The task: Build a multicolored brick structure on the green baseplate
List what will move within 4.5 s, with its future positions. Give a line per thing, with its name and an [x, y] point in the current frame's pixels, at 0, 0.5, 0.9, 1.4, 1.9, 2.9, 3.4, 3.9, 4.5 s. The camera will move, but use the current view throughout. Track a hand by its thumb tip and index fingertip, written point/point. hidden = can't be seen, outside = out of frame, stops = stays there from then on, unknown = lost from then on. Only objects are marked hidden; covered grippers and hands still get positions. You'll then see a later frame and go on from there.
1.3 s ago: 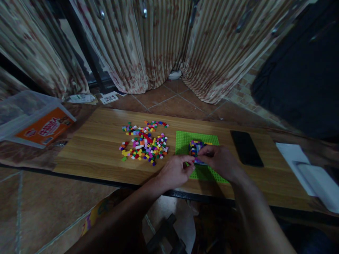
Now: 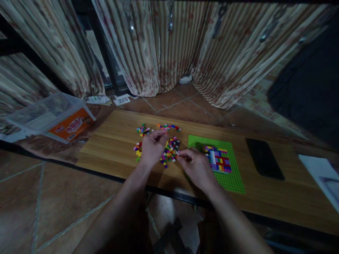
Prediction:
small teal brick: hidden hidden hidden [180, 150] [189, 152] hidden hidden hidden hidden
left hand: [168, 136]/[169, 132] [168, 141]/[171, 138] [170, 144]/[174, 141] [176, 149]/[181, 149] [190, 152]/[190, 158] [203, 169]/[207, 167] [204, 172]/[209, 170] [204, 174]/[208, 173] [203, 176]/[207, 174]
right hand: [180, 157]/[177, 156] [174, 156]/[175, 158] [173, 156]/[173, 156] [182, 152]/[181, 153] [192, 154]/[187, 154] [209, 164]/[207, 164] [212, 161]/[211, 162] [210, 161]/[210, 164] [209, 156]/[207, 157]

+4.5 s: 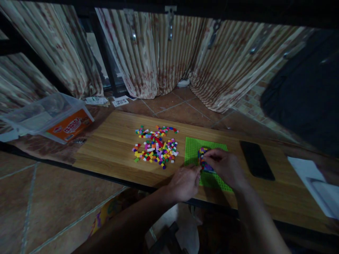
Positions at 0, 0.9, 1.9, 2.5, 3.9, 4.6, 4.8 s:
small white brick: hidden [176, 154] [197, 147] [203, 166] hidden hidden hidden
left hand: [200, 177]/[203, 175] [187, 176]/[185, 179] [185, 169]/[188, 173] [197, 171]/[202, 169] [203, 178]/[209, 173] [201, 177]/[207, 174] [182, 156]/[187, 154]
right hand: [205, 157]/[203, 159] [181, 155]/[175, 153] [198, 149]/[195, 147] [207, 168]/[205, 169] [209, 165]/[209, 167] [206, 155]/[205, 155] [194, 156]/[192, 157]

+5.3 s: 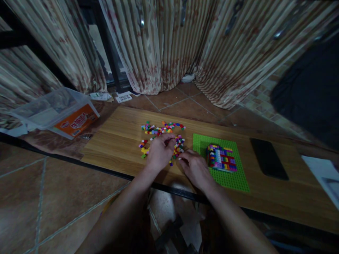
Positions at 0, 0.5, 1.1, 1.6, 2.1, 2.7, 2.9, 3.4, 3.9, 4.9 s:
multicolored brick structure: [222, 158] [222, 158] [222, 158] [222, 158] [222, 158] [222, 158] [222, 158] [227, 156] [230, 161] [222, 152]
small pale brick: [180, 159] [183, 154] [217, 154] [212, 164] [213, 164] [213, 164] [213, 164] hidden hidden hidden
left hand: [174, 140]/[178, 138] [180, 146]/[185, 145] [195, 161]/[199, 160] [208, 174]/[213, 171] [209, 178]/[216, 168] [210, 179]/[215, 169] [210, 178]/[214, 169] [208, 175]/[212, 167] [214, 167]/[211, 157] [213, 152]/[208, 143]
right hand: [181, 159]/[177, 161] [188, 156]/[183, 156] [218, 155]/[214, 154] [215, 165]/[211, 167] [217, 163]/[215, 166] [216, 162]/[215, 164] [215, 162]/[214, 164] [228, 149]/[225, 145] [231, 150]/[225, 151] [226, 147]/[220, 150]

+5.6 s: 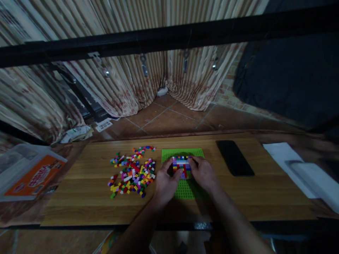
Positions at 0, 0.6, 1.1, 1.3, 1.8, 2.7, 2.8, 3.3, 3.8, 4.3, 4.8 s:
multicolored brick structure: [182, 167] [179, 166] [181, 166] [182, 168] [184, 168] [179, 171] stops
long red brick: hidden hidden hidden hidden hidden [132, 166] [133, 166] [139, 162] [173, 158] stops
left hand: [180, 169]/[175, 159] [184, 171]/[174, 158] [185, 174]/[174, 157] [180, 172]/[174, 156] [172, 169]/[173, 155] [129, 169]/[137, 162] [131, 169]/[139, 163] [136, 165]/[140, 163] [169, 161]/[174, 158] [170, 159]/[176, 155] [170, 157]/[175, 158]
right hand: [190, 158]/[188, 160] [185, 151]/[183, 146] [185, 152]/[183, 146] [192, 151]/[186, 144] [197, 151]/[187, 144] [175, 180]/[173, 163] [175, 178]/[172, 162] [173, 178]/[174, 152] [181, 160]/[177, 153] [181, 157]/[177, 158] [180, 158]/[176, 159]

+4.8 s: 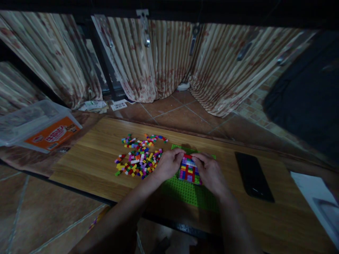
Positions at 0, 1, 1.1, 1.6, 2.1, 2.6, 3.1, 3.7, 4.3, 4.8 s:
long yellow brick: hidden hidden hidden hidden hidden hidden [170, 154] [187, 161] [192, 161] [192, 160]
left hand: [183, 153]/[188, 156] [184, 155]/[189, 158] [184, 155]/[189, 157] [170, 145]/[174, 144] [147, 149]/[151, 148] [147, 159]/[155, 155] [170, 161]/[172, 154] [187, 165]/[187, 159] [188, 163]/[190, 161] [185, 158]/[187, 151]
right hand: [194, 157]/[188, 157] [193, 158]/[188, 156] [193, 158]/[188, 157] [208, 154]/[201, 153] [202, 158]/[199, 156] [198, 159]/[196, 157] [201, 156]/[198, 154] [191, 164]/[186, 160] [195, 163]/[191, 159] [195, 161]/[192, 162]

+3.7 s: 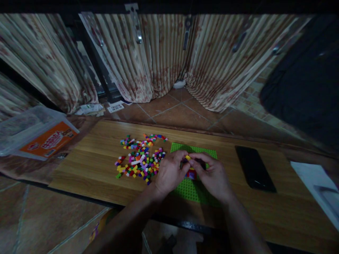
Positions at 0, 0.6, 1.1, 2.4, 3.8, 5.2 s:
long yellow brick: [188, 158] [193, 158] [193, 157] [203, 156] stops
left hand: [188, 163]/[188, 156] [189, 160]/[191, 158] [186, 156]/[187, 149] [188, 155]/[189, 150] [194, 162]/[200, 155] [184, 157]/[186, 144]
right hand: [191, 161]/[187, 157] [196, 160]/[192, 156] [196, 158]/[193, 159] [208, 158]/[207, 159] [204, 157]/[203, 158] [203, 152]/[200, 160]

